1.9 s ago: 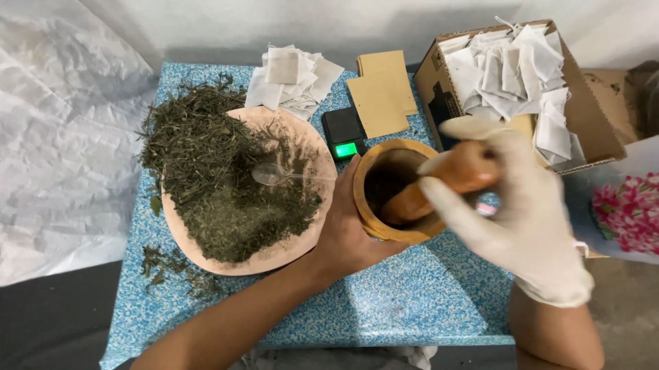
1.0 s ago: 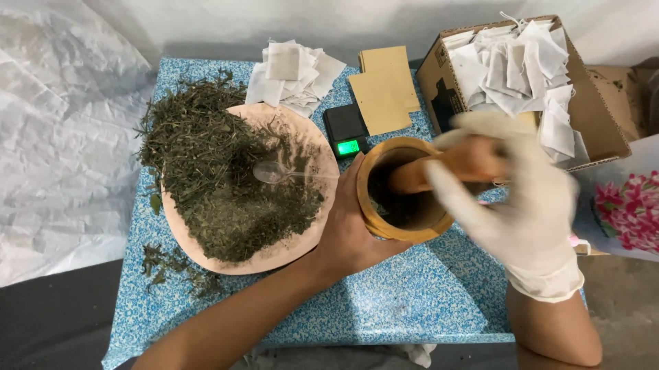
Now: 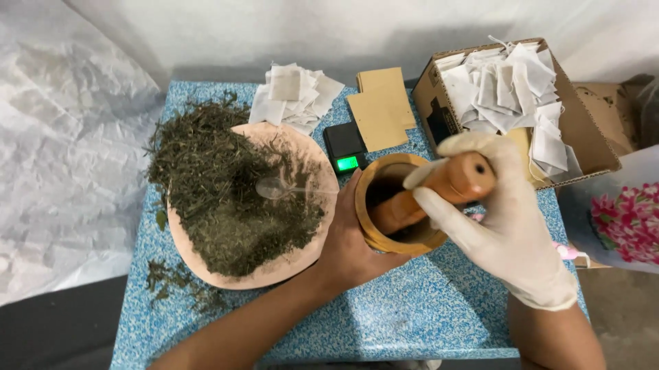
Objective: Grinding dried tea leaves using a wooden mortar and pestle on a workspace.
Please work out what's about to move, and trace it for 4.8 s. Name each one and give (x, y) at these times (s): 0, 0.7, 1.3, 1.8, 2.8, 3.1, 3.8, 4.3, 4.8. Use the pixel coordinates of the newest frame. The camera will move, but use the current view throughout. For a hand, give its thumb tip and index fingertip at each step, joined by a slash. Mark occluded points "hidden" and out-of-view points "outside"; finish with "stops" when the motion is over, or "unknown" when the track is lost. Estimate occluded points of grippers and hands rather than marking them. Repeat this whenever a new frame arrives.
wooden pestle: (436, 192) (448, 195) (441, 171) (443, 167) (421, 200) (427, 197) (456, 171) (432, 183) (453, 185)
right hand: (422, 197)/(446, 155) (430, 195)/(454, 154) (420, 173)/(466, 120) (419, 177)/(467, 122) (399, 225)/(399, 199) (408, 222)/(406, 199) (438, 175)/(460, 146) (429, 191)/(448, 145) (445, 195)/(482, 123)

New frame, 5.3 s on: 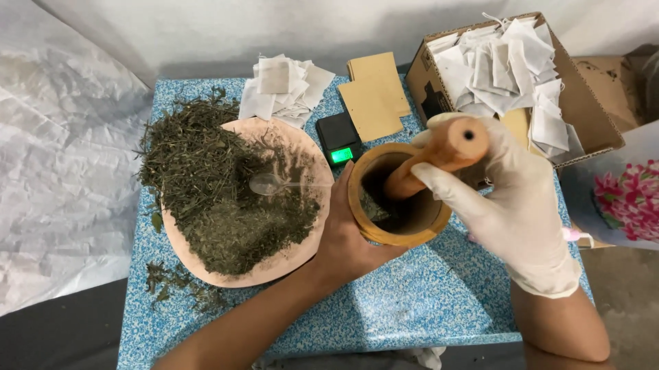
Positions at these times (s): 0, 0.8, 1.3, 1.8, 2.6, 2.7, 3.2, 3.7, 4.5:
wooden pestle: (437, 159) (430, 175) (436, 159) (423, 164) (453, 174) (452, 170) (436, 175) (445, 185) (448, 187)
right hand: (421, 174)/(440, 129) (419, 193)/(420, 171) (421, 174)/(430, 142) (392, 190)/(404, 172) (419, 183)/(438, 163) (417, 180)/(437, 158) (398, 179)/(429, 179) (406, 199)/(420, 180) (425, 200)/(431, 182)

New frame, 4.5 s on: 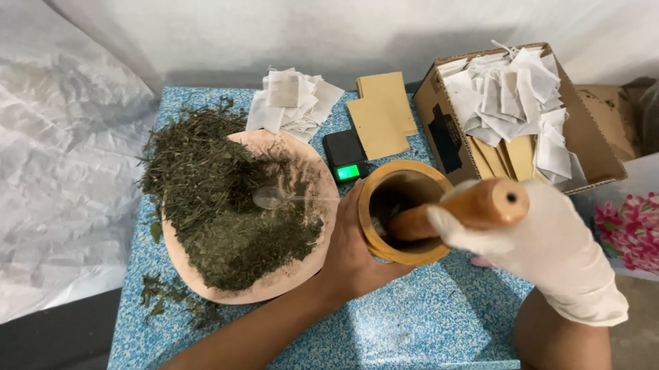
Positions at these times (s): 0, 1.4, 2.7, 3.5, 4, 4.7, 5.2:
wooden pestle: (457, 213) (461, 203) (439, 204) (445, 200) (427, 225) (458, 204) (449, 213)
right hand: (434, 225)/(439, 207) (429, 226)/(429, 191) (411, 234)/(407, 203) (417, 218)/(426, 193) (398, 243)/(395, 207) (433, 219)/(429, 191) (424, 240)/(413, 194)

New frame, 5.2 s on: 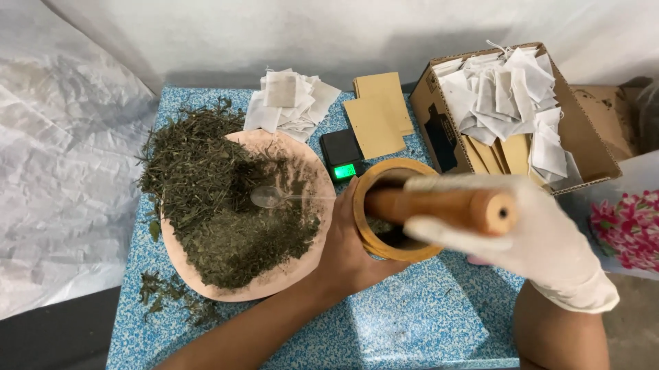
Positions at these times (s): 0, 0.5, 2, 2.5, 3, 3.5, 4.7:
wooden pestle: (443, 208) (443, 225) (455, 186) (435, 206) (419, 221) (443, 219) (457, 189)
left hand: (411, 262)/(355, 184) (413, 261)/(354, 183) (411, 259)/(356, 186) (414, 256)/(356, 179) (416, 257)/(360, 181) (418, 255)/(363, 179) (420, 248)/(375, 176)
right hand: (417, 234)/(408, 190) (422, 249)/(434, 215) (438, 202)/(443, 153) (483, 176)/(464, 202) (425, 229)/(427, 233) (458, 227)/(487, 226) (481, 178)/(464, 202)

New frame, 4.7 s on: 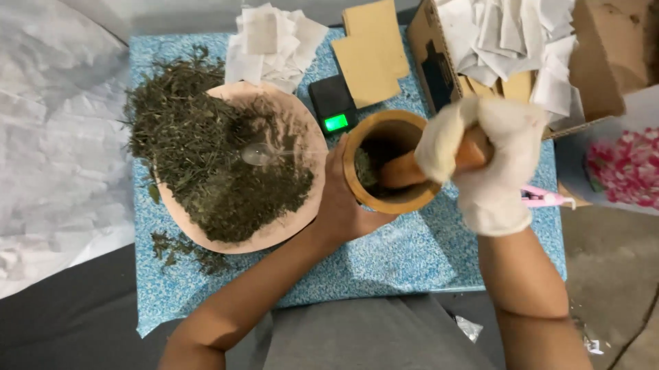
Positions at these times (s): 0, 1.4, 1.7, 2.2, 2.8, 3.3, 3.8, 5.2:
wooden pestle: (438, 160) (426, 150) (432, 143) (430, 167) (425, 136) (425, 157) (423, 148) (439, 179)
left hand: (408, 205)/(365, 136) (405, 205)/(345, 142) stops
right hand: (461, 150)/(444, 172) (433, 161)/(462, 108) (479, 104)/(454, 150) (433, 172)/(432, 173) (427, 115)/(441, 132) (421, 134)/(424, 156) (429, 106)/(425, 157) (394, 184)/(398, 164)

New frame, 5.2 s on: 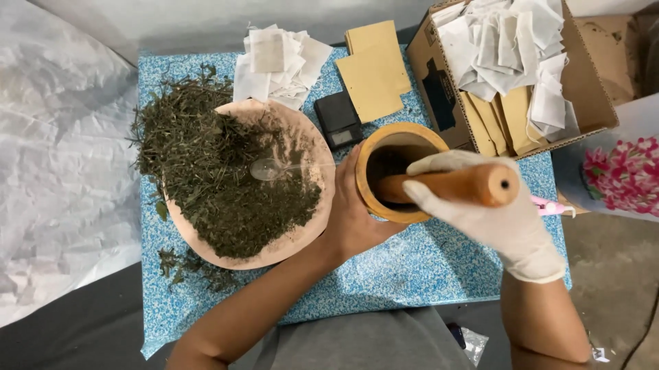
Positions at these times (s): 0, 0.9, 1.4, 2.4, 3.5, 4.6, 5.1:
wooden pestle: (449, 187) (453, 177) (459, 176) (443, 185) (439, 165) (456, 156) (444, 150)
right hand: (405, 193)/(408, 173) (409, 185)/(412, 164) (417, 185)/(420, 160) (413, 187)/(410, 168) (407, 161)/(411, 149) (424, 143)/(417, 144) (396, 145)/(414, 144)

